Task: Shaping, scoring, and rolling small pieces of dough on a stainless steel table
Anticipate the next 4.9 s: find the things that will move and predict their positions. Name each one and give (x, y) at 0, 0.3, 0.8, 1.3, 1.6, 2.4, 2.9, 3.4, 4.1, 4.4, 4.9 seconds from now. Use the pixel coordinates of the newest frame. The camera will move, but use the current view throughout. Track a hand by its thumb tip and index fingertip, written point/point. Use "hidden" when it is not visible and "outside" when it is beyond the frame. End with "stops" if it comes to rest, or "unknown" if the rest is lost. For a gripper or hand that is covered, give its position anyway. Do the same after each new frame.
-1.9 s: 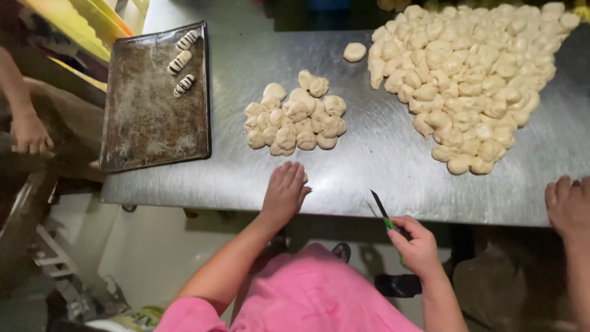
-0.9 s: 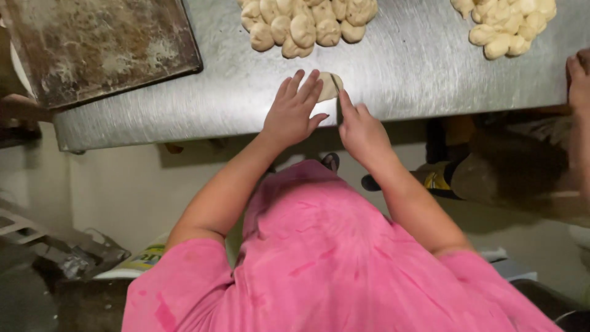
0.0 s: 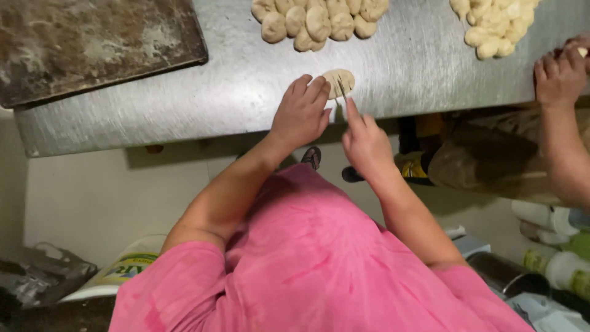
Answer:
green-handled knife: (343, 95) (343, 107) (371, 100) (418, 52) (418, 52) (418, 52) (410, 44) (413, 78) (434, 101) (433, 87) (410, 99)
small dough piece: (336, 84) (338, 85) (337, 87) (337, 100) (335, 83) (335, 77) (237, 10) outside stops
small dough piece: outside outside outside outside outside outside outside outside (349, 76) (347, 67) (351, 64)
left hand: (330, 111)/(329, 84) (328, 112)/(328, 87) (322, 105)/(324, 82) (337, 124)/(333, 96) (330, 97)/(324, 71) (338, 89)/(324, 59) (249, 17)/(236, 1) outside (353, 75)/(342, 45) (345, 71)/(351, 54) (358, 103)/(357, 59)
right hand: (351, 131)/(347, 99) (354, 146)/(350, 114) (382, 125)/(378, 98) (346, 116)/(345, 100) (335, 95)/(334, 69) (335, 95)/(334, 60) (415, 55)/(423, 43) (416, 90)/(426, 83) (438, 114)/(439, 103) (439, 99)/(436, 87) (415, 113)/(414, 94)

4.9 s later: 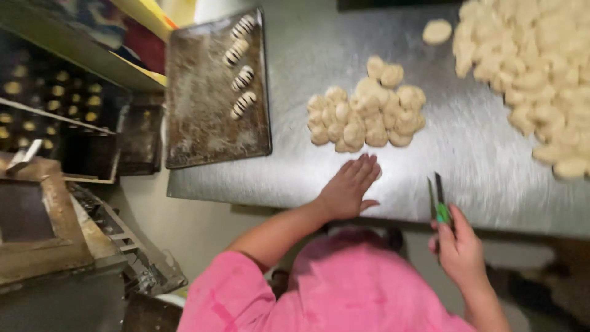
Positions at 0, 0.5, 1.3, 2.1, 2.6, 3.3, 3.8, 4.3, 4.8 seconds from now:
green-handled knife: (442, 210) (373, 177) (362, 190) (361, 200) (441, 168) (441, 168) (428, 162) (444, 169) (420, 213)
small dough piece: (375, 171) (362, 170) (359, 171) (360, 170) (359, 169) (358, 189) (372, 180) (248, 123) (241, 133)
left hand: (378, 205)/(378, 168) (359, 194)/(360, 165) (352, 190)/(355, 169) (348, 185)/(350, 176) (357, 171)/(355, 157) (362, 207)/(358, 180) (372, 190)/(368, 174) (256, 133)/(245, 121) (323, 108)/(320, 103)
right hand: (443, 226)/(448, 206) (376, 206)/(377, 185) (366, 226)/(366, 199) (367, 235)/(364, 210) (367, 168)/(365, 161) (362, 205)/(364, 184) (416, 166)/(426, 145) (446, 179)/(446, 169) (419, 225)/(424, 213)

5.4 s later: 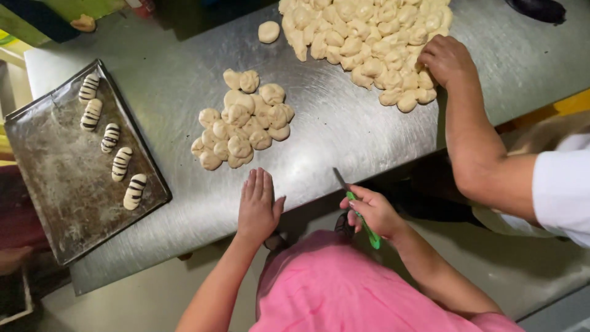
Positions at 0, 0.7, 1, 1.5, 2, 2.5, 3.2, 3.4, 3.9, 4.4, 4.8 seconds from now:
green-handled knife: (356, 207) (262, 169) (271, 180) (258, 180) (271, 198) (291, 189) (337, 130) (337, 130) (333, 137) (322, 143) (306, 166)
small dough piece: (225, 154) (257, 180) (255, 182) (250, 185) (249, 185) (252, 183) (273, 201) (263, 188) (270, 181) (102, 205) (101, 209)
left hand: (284, 198)/(268, 174) (268, 192)/(257, 174) (264, 193)/(253, 175) (255, 197)/(252, 185) (252, 201)/(251, 190) (251, 198)/(250, 186) (282, 211)/(271, 194) (271, 203)/(258, 178) (280, 191)/(264, 176) (110, 208)/(100, 204) (191, 143)/(184, 135)
right hand: (351, 202)/(346, 186) (282, 188)/(268, 169) (289, 205)/(271, 184) (276, 202)/(260, 182) (288, 223)/(269, 200) (301, 206)/(283, 188) (278, 205)/(277, 191) (270, 196)/(263, 183) (355, 134)/(328, 119) (342, 153)/(336, 141) (319, 175)/(315, 163)

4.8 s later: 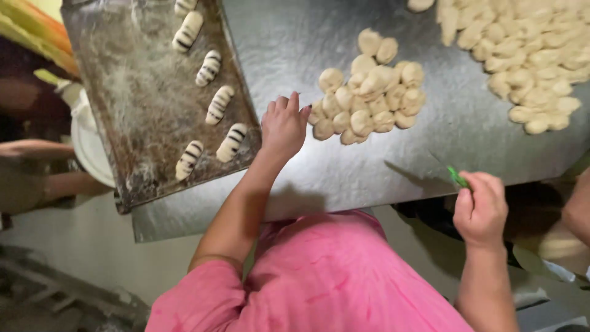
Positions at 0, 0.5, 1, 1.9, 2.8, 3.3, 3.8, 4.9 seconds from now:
green-handled knife: (454, 175) (462, 187) (484, 167) (437, 230) (432, 196) (394, 187) (372, 171) (365, 186)
small dough piece: (316, 111) (307, 105) (384, 173) hidden (374, 157) (370, 162) stops
left hand: (307, 109)/(296, 97) (311, 109)/(284, 79) (394, 189)/(388, 165) (405, 177)/(398, 141) (383, 189)/(375, 158) (371, 191)/(364, 158) (358, 185)/(363, 163) (351, 182)/(357, 169)
right hand: (469, 189)/(463, 174) (470, 196)/(461, 190) (484, 173)/(476, 168) (444, 238)/(436, 229) (434, 215)/(428, 186) (405, 227)/(402, 198) (386, 209)/(380, 181) (377, 218)/(372, 189)

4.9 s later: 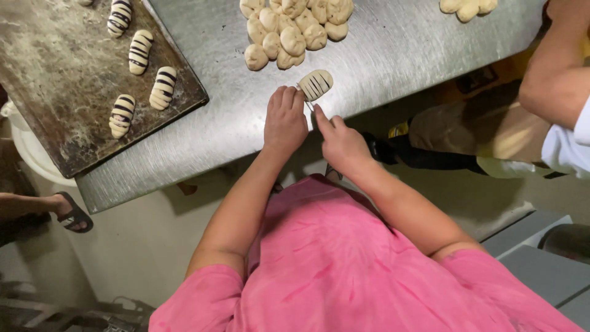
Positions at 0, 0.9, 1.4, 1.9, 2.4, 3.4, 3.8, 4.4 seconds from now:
green-handled knife: (309, 103) (387, 20) (387, 20) (387, 20) (376, 29) (424, 91) (425, 107) (404, 137)
small dough piece: (315, 85) (317, 92) (315, 91) (310, 84) (215, 61) (89, 79) stops
small dough piece: (255, 57) (255, 57) (255, 57) (255, 57) (255, 57) (307, 85) (338, 84) (330, 78)
left hand: (298, 108)/(300, 92) (314, 104)/(308, 89) (321, 111)/(307, 87) (318, 98)/(297, 71) (216, 65)/(218, 64) (314, 93)/(314, 80) (351, 113)/(342, 80) (341, 90)/(328, 62)
right hand: (331, 136)/(316, 106) (324, 110)/(319, 88) (323, 103)/(316, 82) (325, 86)/(309, 66) (387, 44)/(389, 32) (424, 97)/(427, 85) (426, 107)/(422, 98) (400, 130)/(396, 125)

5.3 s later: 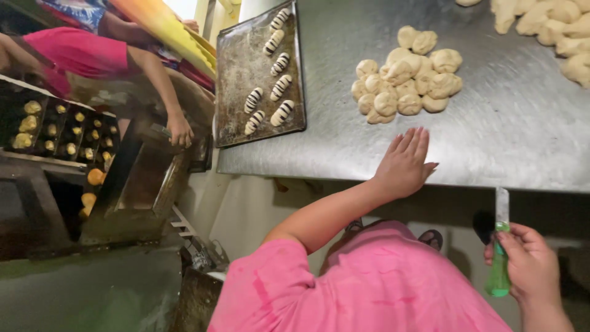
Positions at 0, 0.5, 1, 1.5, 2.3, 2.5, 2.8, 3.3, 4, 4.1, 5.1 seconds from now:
green-handled knife: (501, 242) (511, 227) (470, 220) (420, 160) (405, 157) (398, 149) (394, 144) (397, 171) (482, 103) stops
small dough piece: (419, 142) (422, 141) (420, 149) (405, 146) (403, 144) (402, 145) (404, 145) (404, 146) (405, 157) (404, 165) (404, 142)
left hand: (434, 170)/(424, 135) (425, 174)/(422, 138) (430, 194)/(422, 150) (402, 167)/(402, 142) (394, 161)/(399, 143) (392, 160)/(397, 147) (387, 157)/(394, 149) (382, 155)/(390, 151) (405, 177)/(401, 155) (404, 180)/(400, 158) (408, 160)/(398, 126)
right hand: (500, 232)/(502, 227) (507, 212)/(504, 203) (463, 226)/(457, 196) (424, 202)/(425, 170) (407, 194)/(407, 162) (399, 184)/(401, 154) (395, 177)/(398, 149) (397, 209)/(401, 178) (403, 174)/(411, 156) (403, 175)/(410, 160) (440, 132)/(440, 109)

